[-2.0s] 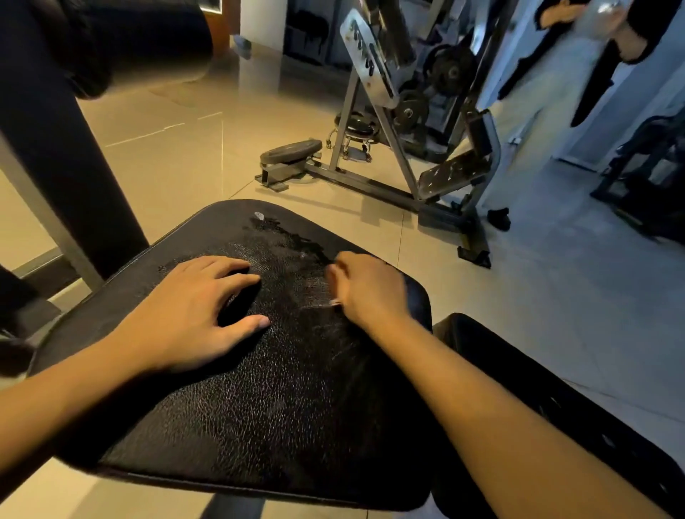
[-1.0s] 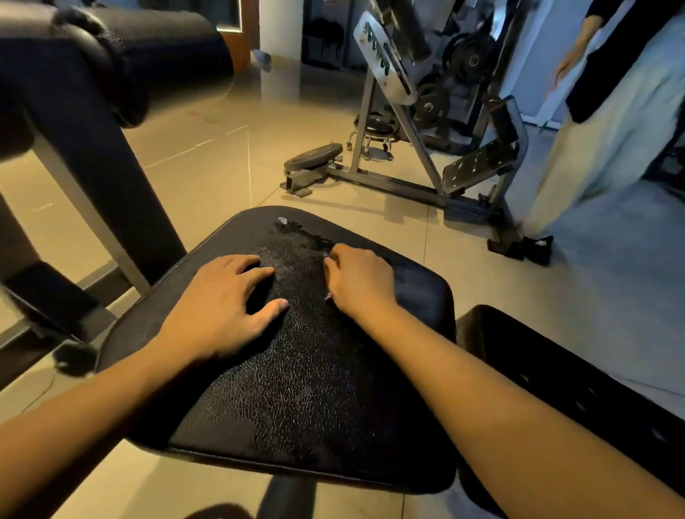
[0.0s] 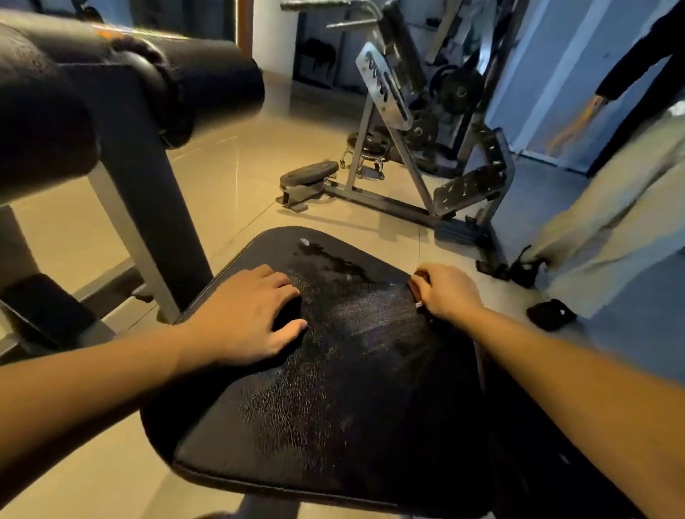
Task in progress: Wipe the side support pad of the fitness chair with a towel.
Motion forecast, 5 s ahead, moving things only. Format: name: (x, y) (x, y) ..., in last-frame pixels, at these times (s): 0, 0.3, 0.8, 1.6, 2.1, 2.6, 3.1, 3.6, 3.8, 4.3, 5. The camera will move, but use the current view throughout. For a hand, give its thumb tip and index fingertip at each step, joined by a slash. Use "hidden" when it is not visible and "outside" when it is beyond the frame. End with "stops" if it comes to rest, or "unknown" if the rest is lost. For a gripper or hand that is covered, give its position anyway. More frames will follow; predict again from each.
small dark red towel: (415, 291) (343, 299) (350, 293) (339, 284) (313, 290) (313, 290) (312, 289) (320, 287) (396, 273) (366, 262) (295, 279)
left hand: (308, 320)/(295, 300) (305, 309)/(293, 279) (307, 306)/(294, 273) (307, 306)/(294, 274) (305, 306)/(294, 274) (306, 305)/(294, 274) (305, 306)/(294, 272) (303, 303)/(294, 271) (304, 304)/(294, 273) (282, 295)/(261, 272) (281, 295)/(262, 274)
right hand: (414, 276)/(417, 283) (338, 280)/(341, 285) (347, 275)/(350, 279) (337, 261)/(339, 265) (312, 268)/(314, 271) (311, 269)/(312, 272) (308, 268)/(308, 271) (316, 265)/(316, 270) (400, 254)/(401, 259) (367, 244)/(372, 248) (288, 261)/(292, 264)

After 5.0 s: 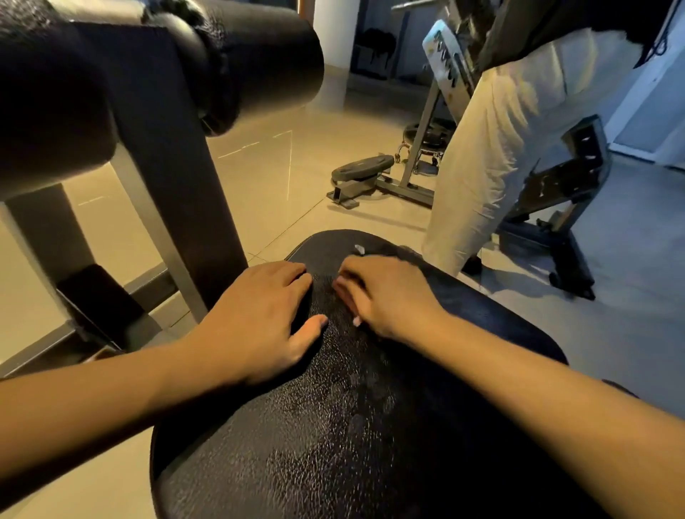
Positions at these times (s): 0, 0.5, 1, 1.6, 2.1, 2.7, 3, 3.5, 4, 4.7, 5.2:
small dark red towel: (346, 296) (352, 284) (351, 278) (361, 252) (437, 277) (431, 273) (319, 248) (316, 242) (356, 262) (366, 237) (368, 247)
left hand: (328, 318)/(306, 286) (327, 315)/(309, 282) (327, 312)/(310, 283) (329, 314)/(310, 282) (328, 314)/(304, 292) (327, 311)/(304, 289) (326, 312)/(299, 291) (324, 311)/(296, 296) stops
right hand: (338, 274)/(342, 276) (350, 261)/(355, 267) (351, 255)/(357, 263) (359, 235)/(364, 244) (438, 260)/(442, 268) (437, 255)/(437, 262) (322, 230)/(326, 234) (328, 227)/(331, 225) (350, 254)/(350, 249) (367, 237)/(362, 230) (364, 233)/(362, 236)

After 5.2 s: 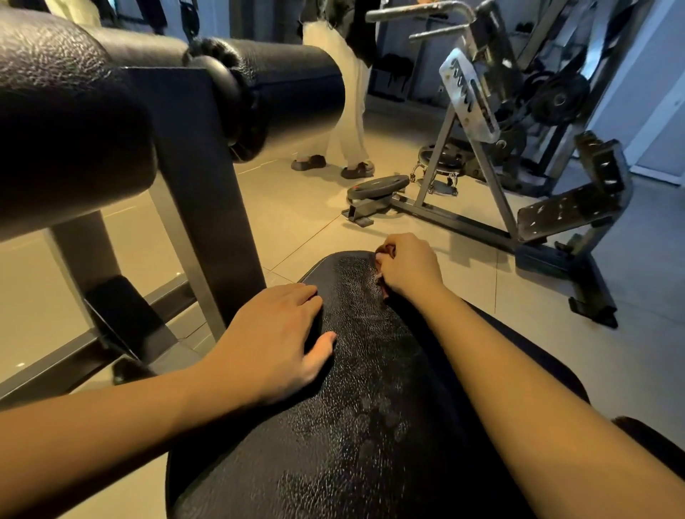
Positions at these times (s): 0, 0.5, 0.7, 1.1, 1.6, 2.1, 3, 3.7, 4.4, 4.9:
small dark red towel: (382, 270) (353, 288) (403, 277) (398, 288) (388, 292) (377, 300) (394, 274) (389, 286) (410, 308) (484, 334)
left hand: (338, 331)/(313, 317) (337, 330)/(315, 315) (339, 329)/(317, 315) (338, 330)/(320, 309) (338, 331)/(318, 312) (339, 333)/(317, 315) (339, 333)/(317, 315) (335, 331)/(312, 327) (330, 339)/(309, 321) (316, 333)/(302, 311)
right hand: (379, 255)/(377, 258) (348, 273)/(349, 281) (405, 262)/(402, 272) (393, 267)/(390, 275) (382, 273)/(380, 281) (370, 281)/(371, 292) (397, 260)/(393, 263) (393, 265)/(393, 273) (414, 280)/(411, 291) (492, 316)/(488, 330)

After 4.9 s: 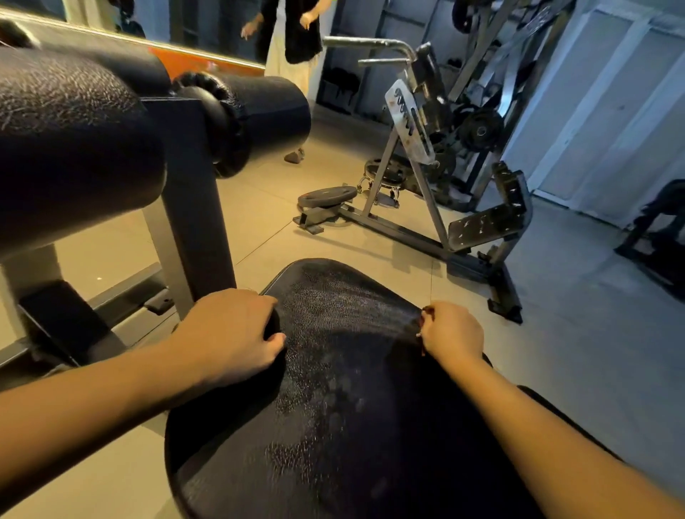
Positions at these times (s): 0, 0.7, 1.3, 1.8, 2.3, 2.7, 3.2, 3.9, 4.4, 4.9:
small dark red towel: (423, 327) (372, 306) (407, 314) (432, 330) (420, 287) (408, 320) (409, 311) (389, 283) (362, 282) (403, 322)
left hand: (292, 328)/(277, 311) (308, 355)/(275, 313) (315, 359)/(275, 319) (311, 358)/(273, 321) (311, 355)/(272, 317) (311, 359)/(270, 323) (312, 357)/(270, 324) (312, 356)/(273, 315) (304, 351)/(272, 317) (300, 370)/(291, 325)
right hand: (429, 313)/(426, 324) (372, 287)/(369, 297) (415, 297)/(408, 308) (426, 311)/(424, 316) (419, 298)/(415, 277) (406, 326)/(409, 320) (412, 333)/(406, 322) (392, 293)/(392, 286) (358, 297)/(361, 291) (399, 343)/(401, 337)

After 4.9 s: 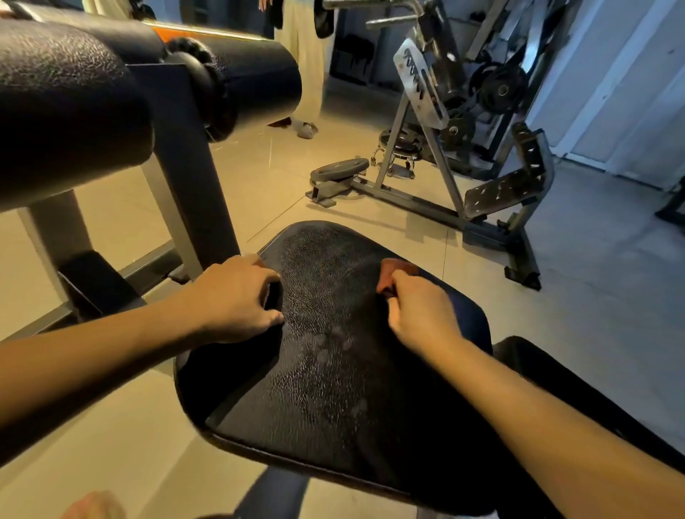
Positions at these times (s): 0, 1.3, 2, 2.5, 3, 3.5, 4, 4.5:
small dark red towel: (393, 274) (486, 490) outside outside outside outside outside outside
left hand: (292, 315)/(286, 277) (431, 503)/(437, 400) outside outside outside/(523, 495) outside/(507, 484) outside/(523, 468) outside/(520, 463)
right hand: (388, 294)/(391, 288) outside/(483, 497) outside outside outside outside outside outside

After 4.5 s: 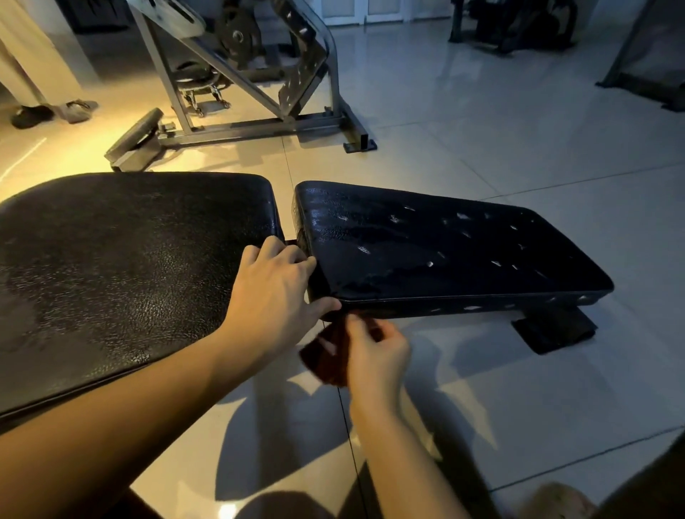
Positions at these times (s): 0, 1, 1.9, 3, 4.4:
small dark red towel: (329, 354) (343, 353) (344, 348) (367, 349) (344, 344)
right hand: (355, 314)/(359, 312) (364, 311)/(369, 311) (365, 309)/(371, 309) (391, 312)/(396, 311) (362, 315)/(375, 308)

